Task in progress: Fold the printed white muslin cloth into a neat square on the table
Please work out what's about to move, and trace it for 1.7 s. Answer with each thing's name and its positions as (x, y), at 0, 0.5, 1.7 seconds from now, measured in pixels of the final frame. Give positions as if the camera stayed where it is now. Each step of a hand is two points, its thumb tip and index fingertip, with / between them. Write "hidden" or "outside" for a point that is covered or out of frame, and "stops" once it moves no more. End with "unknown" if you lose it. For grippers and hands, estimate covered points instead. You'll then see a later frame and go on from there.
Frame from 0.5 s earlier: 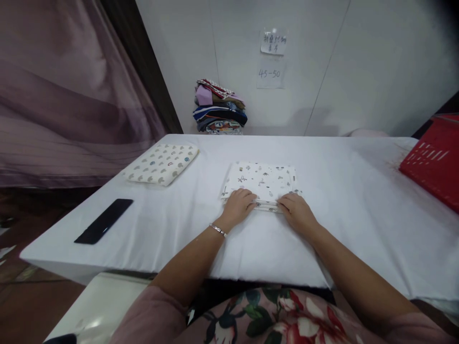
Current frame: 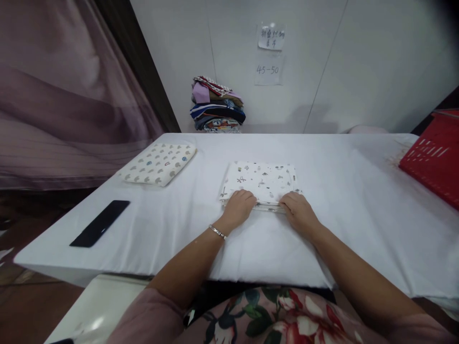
left hand: (256, 202)/(255, 204) (258, 206)/(259, 202) (300, 204)/(295, 204)
right hand: (282, 203)/(279, 206) (281, 206)/(276, 206) (304, 202)/(308, 207)

